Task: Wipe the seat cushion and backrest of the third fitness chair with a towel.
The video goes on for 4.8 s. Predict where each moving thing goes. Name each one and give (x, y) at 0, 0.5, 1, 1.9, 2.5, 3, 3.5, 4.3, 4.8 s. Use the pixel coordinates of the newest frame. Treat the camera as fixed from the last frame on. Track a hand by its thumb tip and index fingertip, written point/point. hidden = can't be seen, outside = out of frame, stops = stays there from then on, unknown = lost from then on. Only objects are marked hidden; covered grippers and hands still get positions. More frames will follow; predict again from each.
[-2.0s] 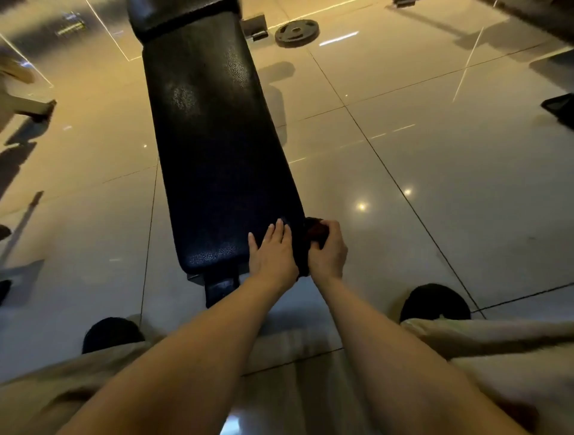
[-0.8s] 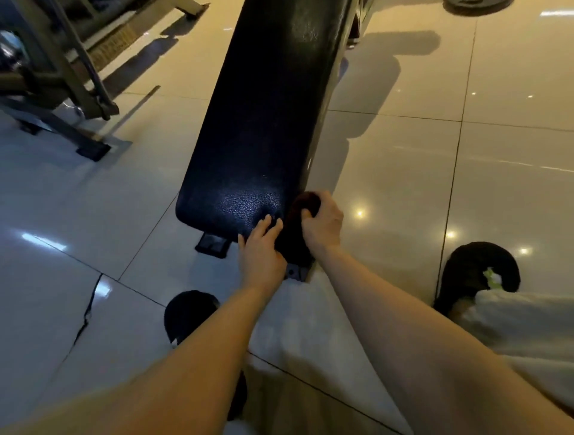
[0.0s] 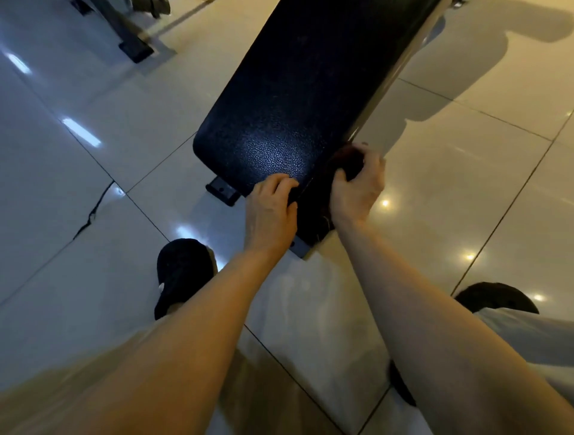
dark red-brown towel: (343, 164) (360, 138) (352, 156) (348, 156) (381, 106) (365, 131) (356, 145) (394, 91) (388, 104)
left hand: (288, 208)/(294, 186) (316, 172)/(320, 139) (311, 179)/(323, 144) (310, 179)/(323, 146) (311, 181)/(323, 148) (311, 181)/(324, 147) (341, 132)/(354, 95) (350, 115)/(357, 90) (370, 86)/(384, 49)
right hand: (342, 177)/(348, 154) (357, 150)/(360, 125) (346, 166)/(349, 145) (343, 163)/(352, 144) (372, 125)/(381, 97) (357, 147)/(362, 122) (348, 152)/(354, 131) (384, 101)/(394, 76) (386, 112)/(395, 90)

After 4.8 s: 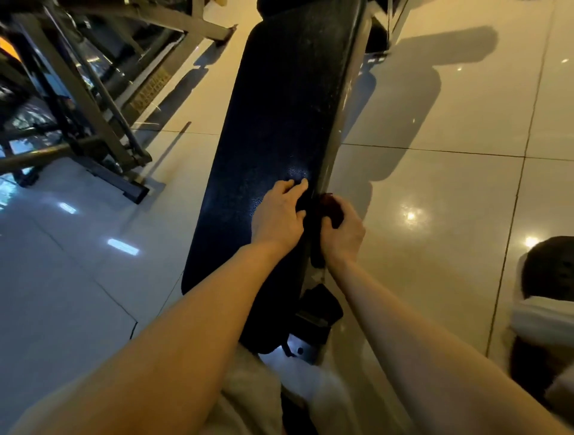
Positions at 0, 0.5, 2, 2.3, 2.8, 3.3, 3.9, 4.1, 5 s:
dark red-brown towel: (328, 212) (331, 183) (330, 175) (336, 153) (345, 128) (344, 124) (343, 125) (353, 89) (348, 109)
left hand: (303, 209)/(303, 175) (302, 216)/(304, 175) (304, 218)/(303, 177) (307, 209)/(305, 175) (321, 150)/(318, 110) stops
right hand: (329, 220)/(329, 197) (331, 196)/(328, 167) (328, 195)/(329, 170) (337, 164)/(339, 141) (339, 151)/(341, 122) (342, 149)/(342, 119) (344, 142)/(344, 109) (353, 116)/(354, 80) (343, 139)/(343, 100)

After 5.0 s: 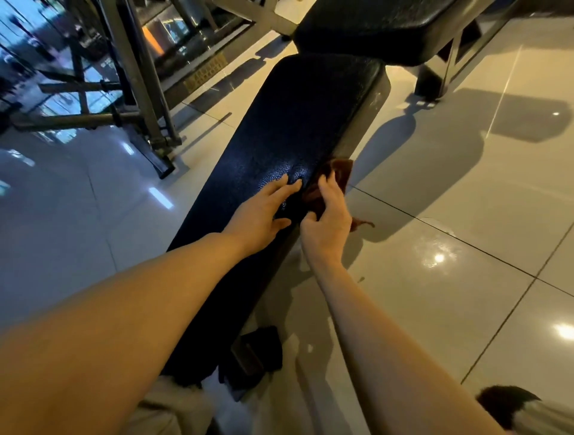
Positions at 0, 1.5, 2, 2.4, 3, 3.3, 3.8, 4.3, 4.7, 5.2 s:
dark red-brown towel: (328, 184) (339, 169) (354, 160) (300, 259) (313, 212) (312, 214) (326, 198) (367, 125) (374, 113) (378, 115)
left hand: (289, 219)/(298, 177) (291, 215)/(299, 172) (290, 215)/(298, 173) (287, 221)/(295, 179) (282, 229)/(289, 191) (286, 214)/(291, 185) (312, 174)/(316, 146) (325, 153)/(328, 126) (330, 141)/(326, 124) (352, 126)/(354, 91)
right hand: (314, 213)/(327, 173) (330, 179)/(343, 155) (360, 154)/(369, 134) (304, 267)/(300, 239) (321, 222)/(325, 190) (303, 236)/(313, 200) (326, 209)/(324, 183) (374, 126)/(382, 100) (375, 109)/(389, 90) (385, 118)/(378, 102)

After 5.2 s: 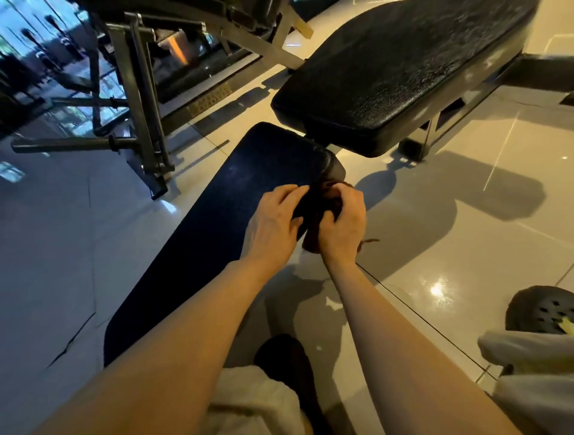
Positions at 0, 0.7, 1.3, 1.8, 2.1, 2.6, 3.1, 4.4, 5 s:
dark red-brown towel: (326, 204) (339, 207) (334, 190) (344, 170) (353, 176) (339, 162) (323, 185) (341, 174) (317, 221)
left hand: (297, 216)/(302, 183) (304, 218)/(305, 177) (301, 216)/(304, 178) (304, 199)/(305, 174) (312, 189)/(310, 164) (314, 188)/(313, 164) (296, 185)/(303, 167) (283, 225)/(291, 195) (247, 264)/(251, 236)
right hand: (332, 208)/(329, 192) (349, 209)/(344, 199) (331, 199)/(337, 178) (329, 180)/(336, 161) (348, 174)/(349, 155) (337, 165)/(335, 150) (315, 202)/(317, 175) (338, 177)/(344, 154) (308, 225)/(319, 207)

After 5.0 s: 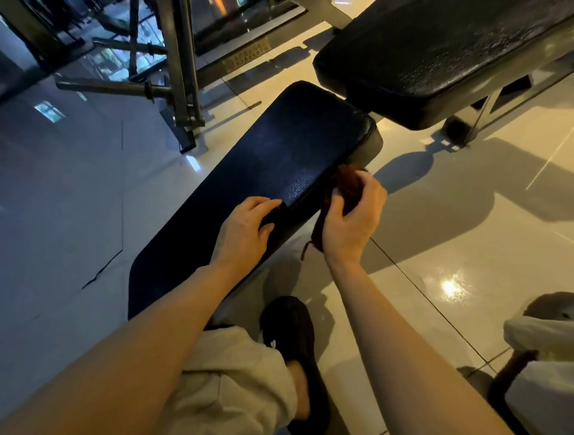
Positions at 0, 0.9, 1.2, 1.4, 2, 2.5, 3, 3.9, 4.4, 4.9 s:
dark red-brown towel: (345, 190) (288, 255) (244, 285) (278, 251) (363, 158) (413, 123) (462, 114) (474, 97) (457, 133) (451, 121)
left hand: (269, 224)/(276, 197) (229, 271)/(233, 242) (227, 273)/(232, 247) (248, 256)/(254, 233) (314, 189)/(322, 166) (370, 148)/(377, 117) (417, 114)/(422, 82) (427, 103)/(440, 80) stops
right hand: (335, 193)/(349, 176) (282, 262)/(290, 244) (250, 297)/(241, 274) (281, 263)/(278, 239) (360, 170)/(372, 145) (407, 134)/(428, 99) (454, 125)/(467, 96) (465, 103)/(478, 80) (470, 123)/(481, 112) (460, 110)/(473, 100)

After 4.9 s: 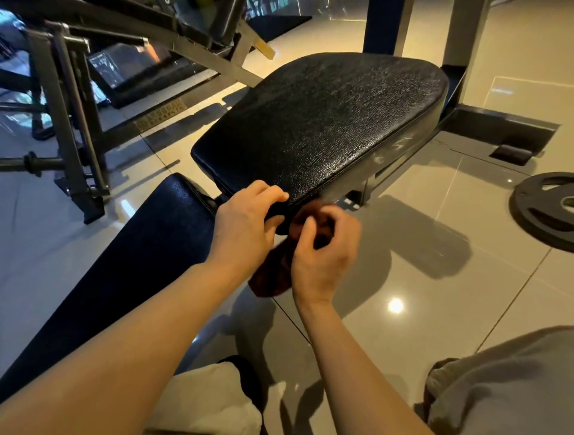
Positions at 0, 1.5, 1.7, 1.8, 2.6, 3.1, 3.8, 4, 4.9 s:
dark red-brown towel: (305, 233) (345, 213) (341, 189) (335, 192) (326, 207) (274, 244) (330, 231) (325, 211) (376, 205)
left hand: (279, 216)/(285, 194) (281, 217)/(284, 196) (281, 217)/(284, 196) (281, 217)/(284, 196) (257, 225)/(271, 195) (242, 226)/(260, 197) (278, 219)/(287, 193) (284, 216)/(295, 186) (320, 184)/(329, 156)
right hand: (311, 221)/(320, 212) (336, 205)/(344, 196) (330, 180)/(347, 164) (320, 198)/(341, 167) (328, 197)/(350, 175) (275, 255)/(276, 232) (332, 241)/(336, 215) (326, 228)/(329, 200) (364, 203)/(386, 188)

